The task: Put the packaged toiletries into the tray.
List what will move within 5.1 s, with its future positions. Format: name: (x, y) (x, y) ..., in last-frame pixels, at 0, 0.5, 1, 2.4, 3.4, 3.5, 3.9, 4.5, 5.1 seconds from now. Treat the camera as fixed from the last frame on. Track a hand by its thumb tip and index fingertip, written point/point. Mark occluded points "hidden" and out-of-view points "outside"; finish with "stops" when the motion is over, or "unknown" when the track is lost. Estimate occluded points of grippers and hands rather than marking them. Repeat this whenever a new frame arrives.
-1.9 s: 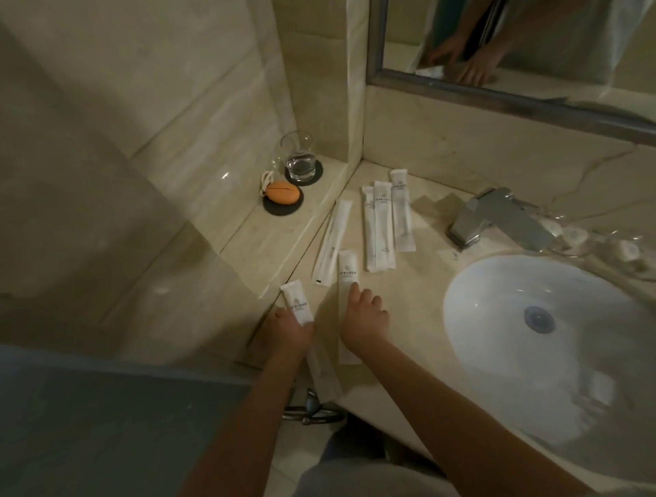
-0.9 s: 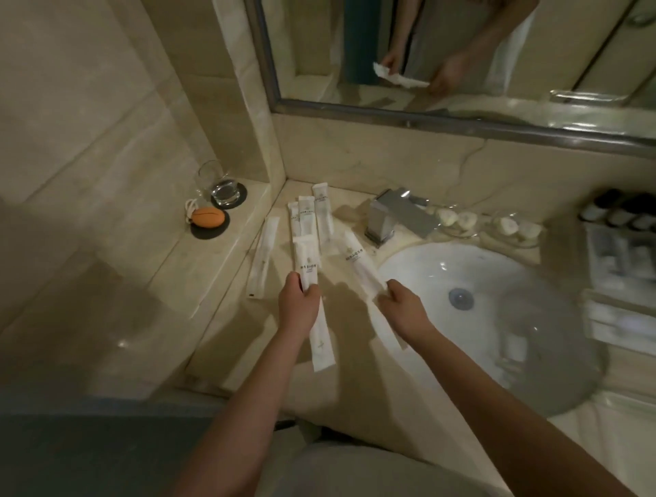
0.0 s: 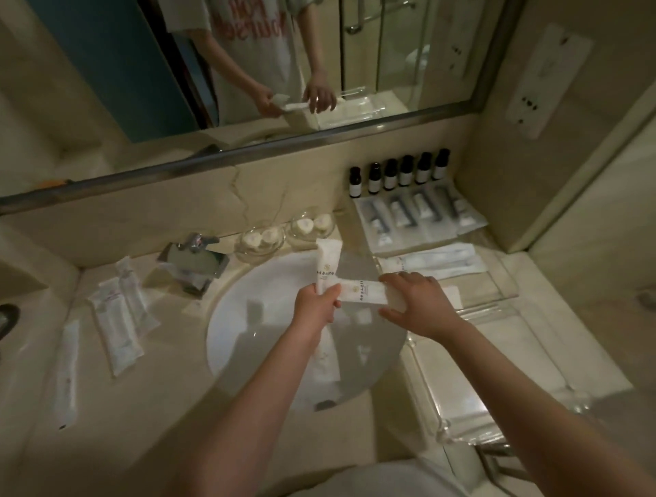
white toiletry packet: (327, 310) (349, 296) (349, 298) (419, 268) (449, 296) stops
white toiletry packet: (395, 294) (458, 289) (446, 288) stops
left hand: (337, 288)/(337, 288) (361, 276)/(361, 281) (358, 278)/(360, 282) (369, 272)/(370, 273) (412, 308)/(411, 303) (413, 307)/(410, 300) (410, 307)/(408, 293) (415, 306)/(406, 273) (409, 283)/(398, 258)
right hand: (382, 310)/(380, 280) (446, 296)/(429, 280) (438, 293)/(434, 289) (437, 280)/(428, 262) (443, 300)/(440, 297) (443, 301)/(443, 299) (444, 290)/(447, 271) (432, 284)/(439, 259) (424, 274)/(428, 251)

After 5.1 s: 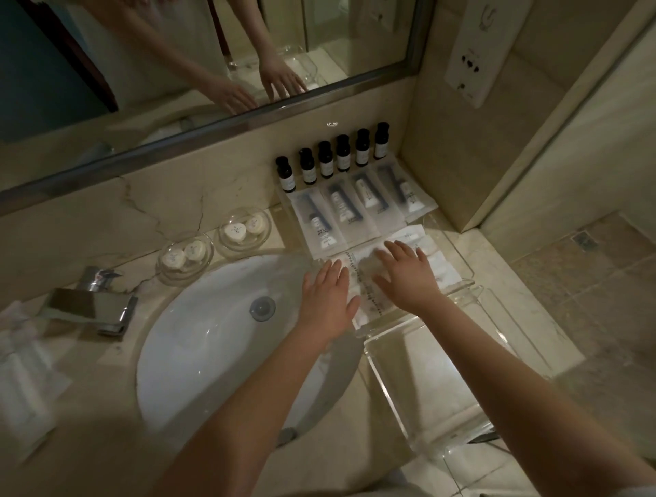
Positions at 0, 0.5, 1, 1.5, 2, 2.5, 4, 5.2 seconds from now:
white toiletry packet: (39, 350) (39, 350) (39, 350) (34, 345) (24, 332) (39, 353) (428, 323) (434, 329)
white toiletry packet: (23, 395) (23, 395) (23, 395) (19, 386) (29, 386) outside (297, 308) (342, 310)
left hand: (358, 290)/(344, 260) (149, 380)/(130, 356) outside (5, 397)/outside (10, 383)/(3, 389) outside (311, 319)/(312, 325) (353, 312)/(356, 298)
right hand: (374, 276)/(377, 246) (194, 353)/(184, 321) (29, 416)/(38, 387) (32, 360)/(33, 326) (20, 342)/(20, 344) (6, 365)/(30, 372) (400, 325)/(403, 321) (419, 331)/(426, 314)

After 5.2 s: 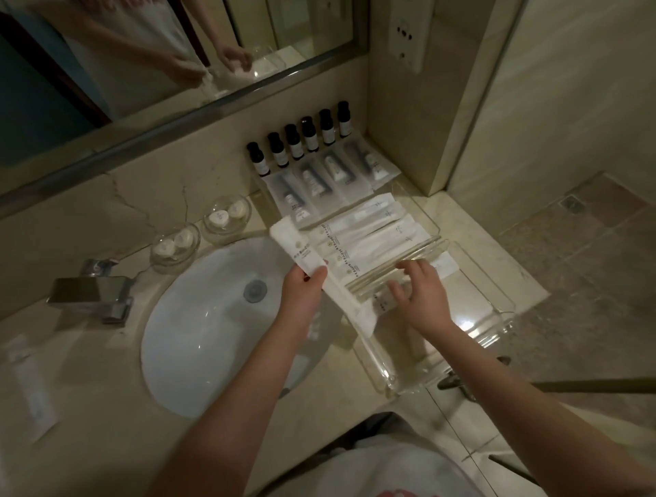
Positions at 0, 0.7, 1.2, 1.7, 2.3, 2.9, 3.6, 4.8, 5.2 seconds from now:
white toiletry packet: (323, 277) (406, 300) (420, 309) (420, 303) stops
white toiletry packet: (31, 387) (31, 387) (31, 387) (31, 387) (31, 387) (31, 387) (42, 380) (127, 365) (241, 321)
slim white toiletry packet: outside outside outside outside outside outside outside (52, 372) (168, 339)
left hand: (324, 268)/(326, 257) (368, 303)/(363, 299) (389, 316)/(379, 306) (378, 318)/(370, 302) (286, 312)/(276, 290) (71, 428)/(45, 413) outside (54, 382)/(56, 388) (183, 343)/(182, 360)
right hand: (389, 282)/(395, 267) (440, 303)/(431, 288) (440, 320)/(435, 297) (410, 309)/(414, 279) (343, 311)/(338, 279) (137, 386)/(124, 360) (8, 418)/(19, 382) (158, 375)/(148, 376) (254, 328)/(249, 313)

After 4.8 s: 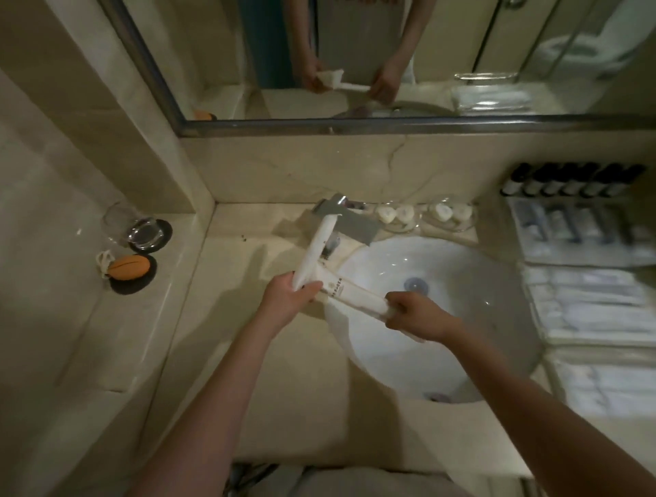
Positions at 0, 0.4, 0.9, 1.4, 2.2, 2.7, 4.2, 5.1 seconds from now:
white toiletry packet: (364, 300) (488, 323) (645, 395) outside outside stops
slim white toiletry packet: (305, 272) (420, 301) (524, 336) (553, 349) (603, 378) (652, 405) outside outside
left hand: (320, 283)/(316, 287) (439, 312)/(441, 327) (543, 340)/(533, 346) (573, 355)/(561, 362) (613, 402)/(628, 411) (650, 395)/(641, 405) (627, 444)/(613, 403) (613, 426)/(595, 376)
right hand: (387, 322)/(388, 320) (493, 335)/(484, 317) (623, 402)/(604, 373) outside/(634, 422) outside outside outside (640, 416)/(654, 377)

